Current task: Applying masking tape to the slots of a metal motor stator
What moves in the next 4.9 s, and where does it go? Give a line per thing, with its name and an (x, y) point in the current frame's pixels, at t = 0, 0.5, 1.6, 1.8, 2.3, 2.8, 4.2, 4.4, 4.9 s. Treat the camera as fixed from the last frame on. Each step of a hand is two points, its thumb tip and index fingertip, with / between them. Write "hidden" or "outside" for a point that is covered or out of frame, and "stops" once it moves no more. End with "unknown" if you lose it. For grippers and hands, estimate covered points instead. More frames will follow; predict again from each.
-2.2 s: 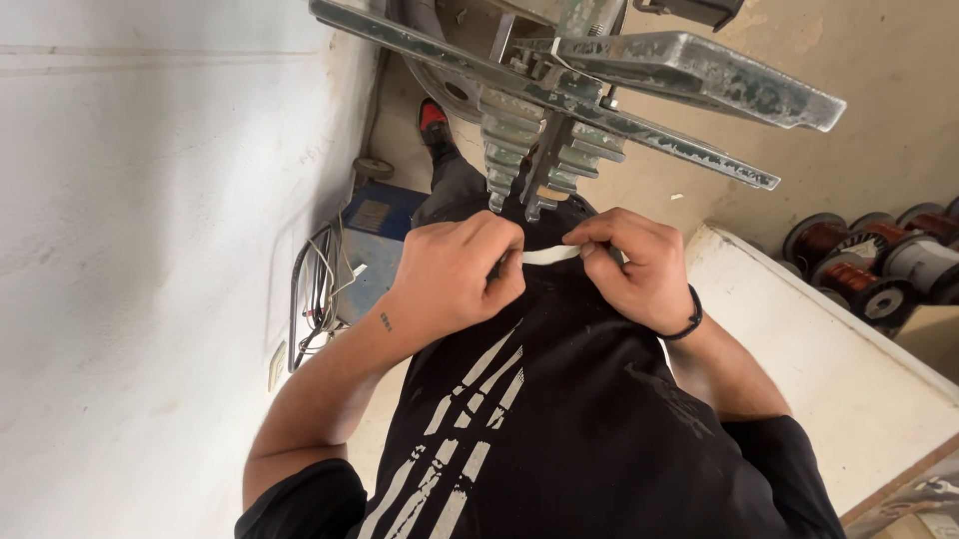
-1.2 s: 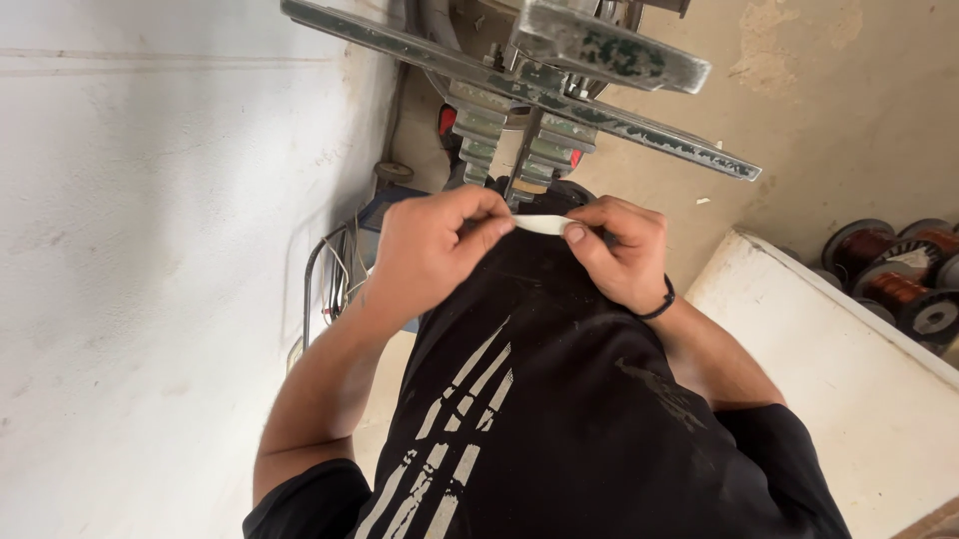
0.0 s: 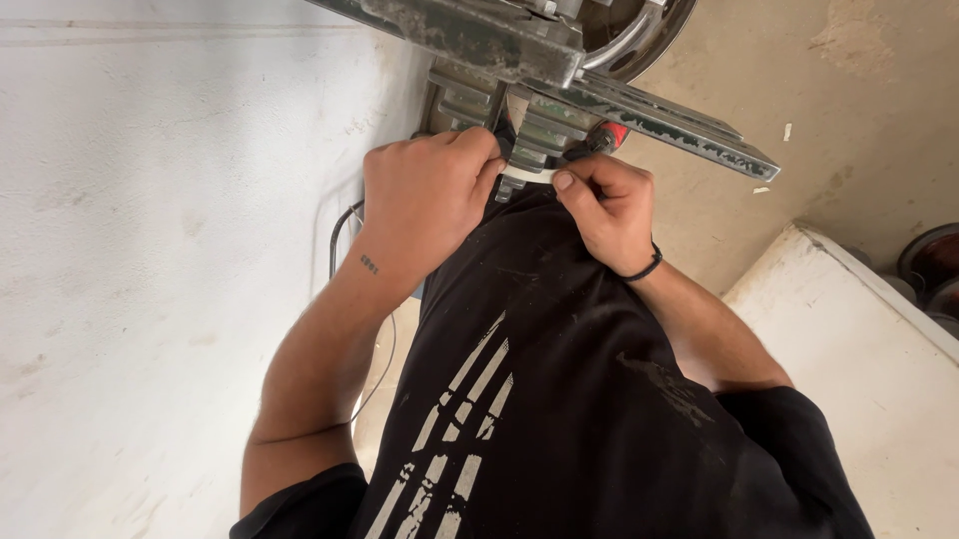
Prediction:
left hand: (489, 165)/(486, 165) (491, 159)/(490, 159) (494, 158)/(489, 173) (501, 198)/(500, 168) (517, 213)/(509, 158) (518, 212)/(508, 158) (513, 209)/(508, 167) (514, 209)/(507, 163) (512, 224)/(508, 161)
right hand: (559, 170)/(554, 183) (549, 161)/(548, 177) (545, 160)/(545, 181) (547, 160)/(547, 179) (545, 172)/(567, 155) (547, 165)/(554, 163) (536, 170)/(544, 161) (535, 172)/(541, 164) (529, 173)/(527, 173)

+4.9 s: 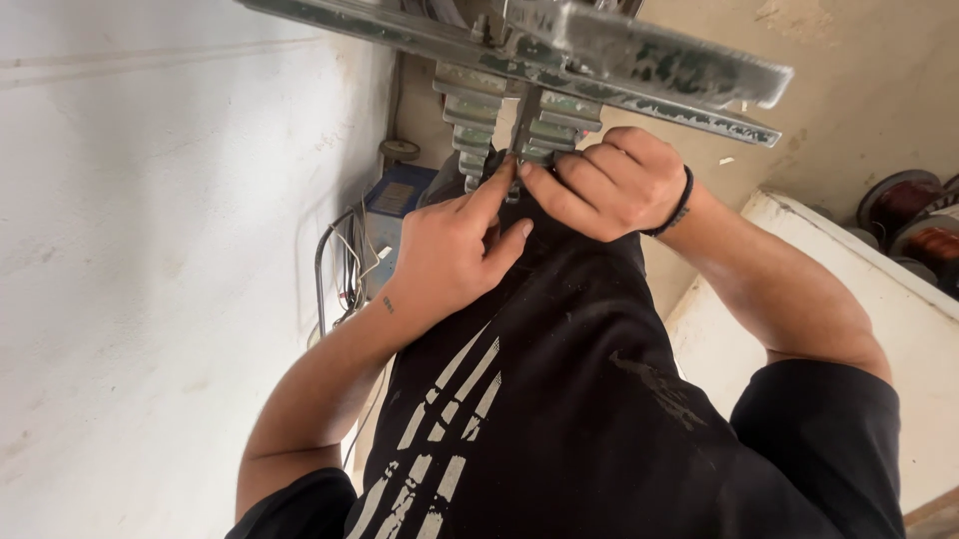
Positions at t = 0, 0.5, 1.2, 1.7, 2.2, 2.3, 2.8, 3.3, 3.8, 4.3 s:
short masking tape strip: (518, 169) (524, 165) (526, 167) (535, 171) (528, 176) (527, 174) (543, 168) (545, 172) (527, 181) (531, 190)
left hand: (524, 223)/(514, 158) (540, 254)/(511, 147) (530, 242)/(510, 151) (524, 228)/(514, 150) (518, 237)/(512, 151) (517, 243)/(511, 152) (504, 221)/(536, 164) (493, 212)/(544, 169) (481, 216)/(518, 155) (477, 229)/(519, 159)
right hand: (543, 169)/(538, 169) (546, 170)/(532, 162) (557, 160)/(545, 169) (549, 202)/(556, 185) (539, 212)/(543, 175) (541, 213)/(545, 174) (535, 228)/(555, 170) (520, 226)/(558, 165) (543, 204)/(543, 171) (553, 194)/(541, 183)

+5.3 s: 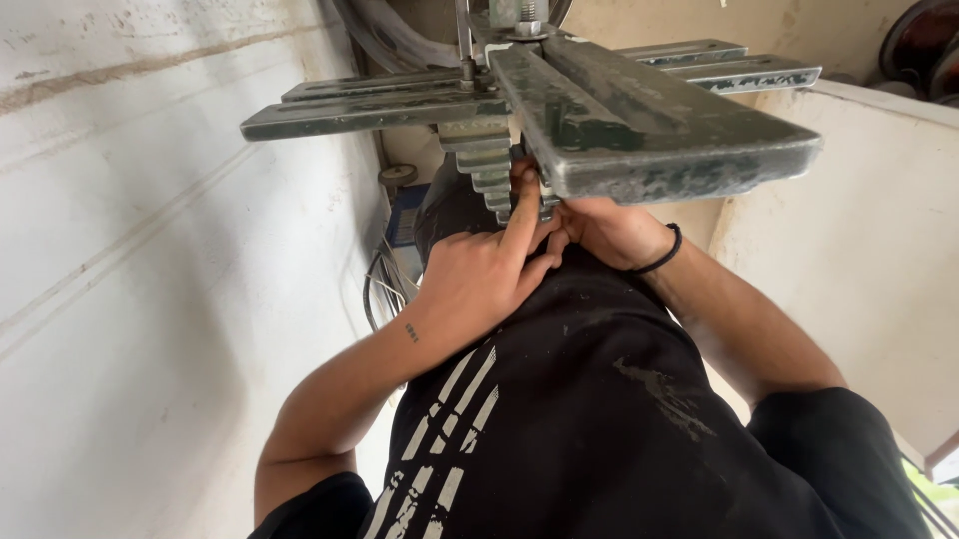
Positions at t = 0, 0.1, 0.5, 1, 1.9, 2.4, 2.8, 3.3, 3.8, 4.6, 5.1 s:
left hand: (544, 255)/(532, 171) (542, 253)/(530, 173) (553, 267)/(535, 182) (561, 258)/(525, 256) (560, 279)/(518, 183) (571, 266)/(523, 169) (567, 283)/(525, 184) (560, 295)/(536, 195) (640, 350)/(656, 314) (932, 295)/(932, 278) outside
right hand: (575, 190)/(543, 226) (577, 188)/(540, 235) (579, 180)/(529, 202) (566, 166)/(539, 205) (552, 192)/(529, 202) (563, 181)/(557, 213) (554, 235)/(563, 185) (550, 231)/(579, 210) (592, 269)/(607, 240) (885, 293)/(886, 278) outside

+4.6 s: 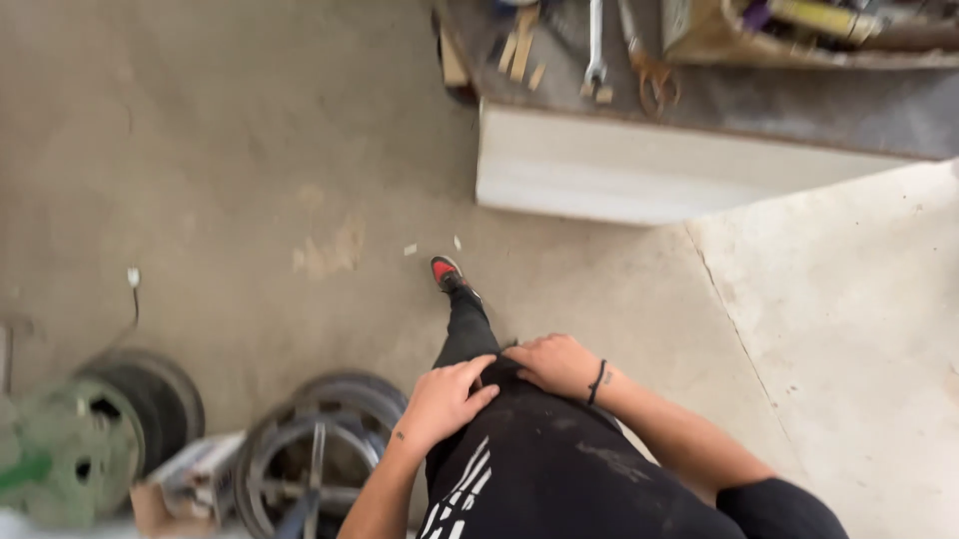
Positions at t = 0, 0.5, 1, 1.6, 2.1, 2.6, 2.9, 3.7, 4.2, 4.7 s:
short masking tape strip: hidden hidden hidden hidden (588, 78) (581, 99) (584, 102) (578, 119) (544, 120) (532, 136)
roll of masking tape: hidden outside outside (569, 18) (545, 79) (533, 141) (529, 146) (514, 160) (511, 177) (510, 168)
left hand: (492, 389)/(495, 357) (507, 46)/outside (572, 24)/(550, 19) (587, 88)/(573, 82) (545, 125)/(537, 120) (533, 158)/(524, 157) (530, 170)/(555, 115) (550, 137)/(554, 114) (539, 145)/(541, 129) (509, 122)/(524, 118)
right hand: (519, 373)/(512, 358) (549, 189)/(551, 170) (618, 44)/(617, 2) (614, 18)/(611, 18) (593, 64)/(600, 67) (604, 75)/(612, 74) (611, 78)/(619, 81) (605, 102)/(609, 105) (541, 117)/(530, 107) (535, 140)/(539, 132)

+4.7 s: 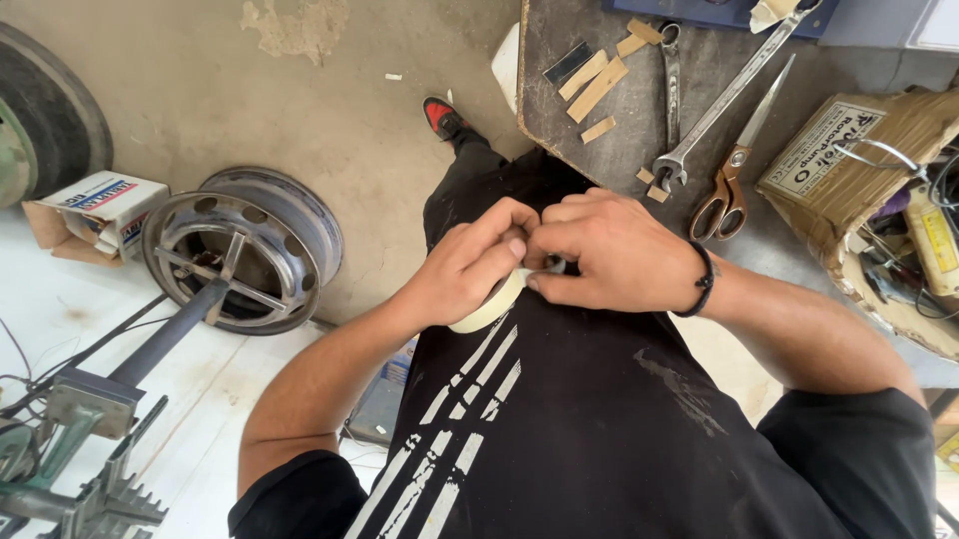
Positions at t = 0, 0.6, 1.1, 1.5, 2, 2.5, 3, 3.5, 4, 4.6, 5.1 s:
short masking tape strip: (533, 274) (675, 261) (759, 313) (740, 314) (689, 351) (462, 447) (307, 528) outside outside outside outside
roll of masking tape: (487, 299) (530, 210) (609, 91) outside outside outside hidden hidden hidden hidden hidden
small wooden shim: (598, 129) (598, 129) (598, 129) (595, 127) (500, 265) (435, 361) (274, 471) outside (142, 518) (129, 537) (133, 529)
left hand: (518, 244)/(541, 233) (562, 112)/(581, 117) unknown
right hand: (533, 279)/(544, 271) (666, 299)/(658, 267) (781, 325)/(722, 286) (764, 338)/(697, 299) (694, 368)/(659, 338) (458, 460)/(458, 438) outside/(317, 516) outside/(200, 532) outside outside outside

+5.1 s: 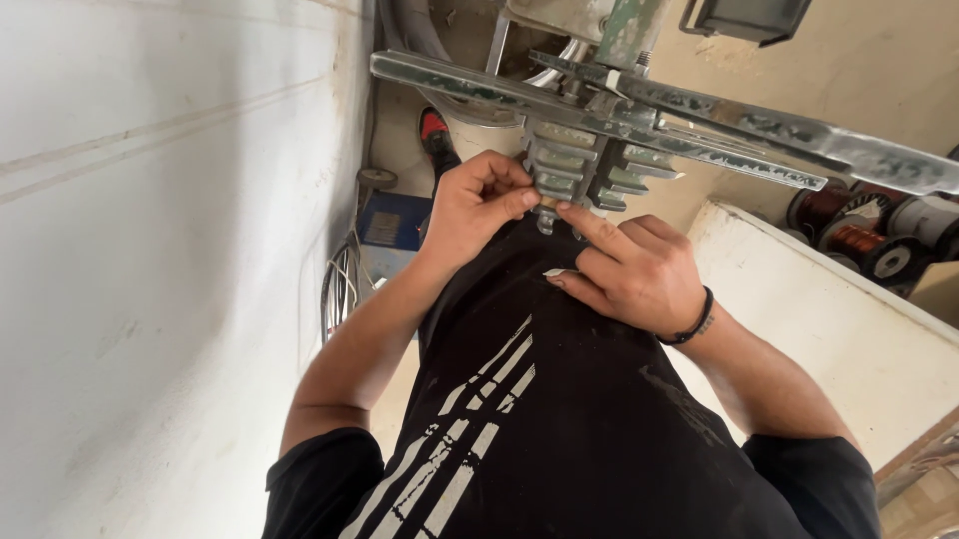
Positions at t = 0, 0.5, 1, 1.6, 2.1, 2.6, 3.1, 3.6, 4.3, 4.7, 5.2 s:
short masking tape strip: (554, 273) (555, 273) (556, 274) (571, 273) (572, 309) (550, 314) (558, 298) (546, 291) (532, 241) (529, 215) (530, 192)
left hand: (535, 196)/(526, 182) (530, 194)/(532, 191) (539, 195)/(531, 194) (531, 193)/(534, 179) (573, 308)/(570, 294) (562, 295)/(573, 262) (543, 282)/(557, 271) (512, 281)/(525, 290) (507, 237)/(515, 215) (505, 212)/(514, 193) (504, 181)/(511, 167)
right hand: (556, 268)/(598, 269) (555, 268)/(594, 268) (552, 268)/(592, 267) (567, 269)/(580, 256) (560, 310)/(593, 280) (545, 336)/(579, 268) (578, 327)/(557, 328) (569, 320)/(565, 309) (567, 254)/(565, 234) (576, 227)/(582, 219) (579, 207)/(585, 205)

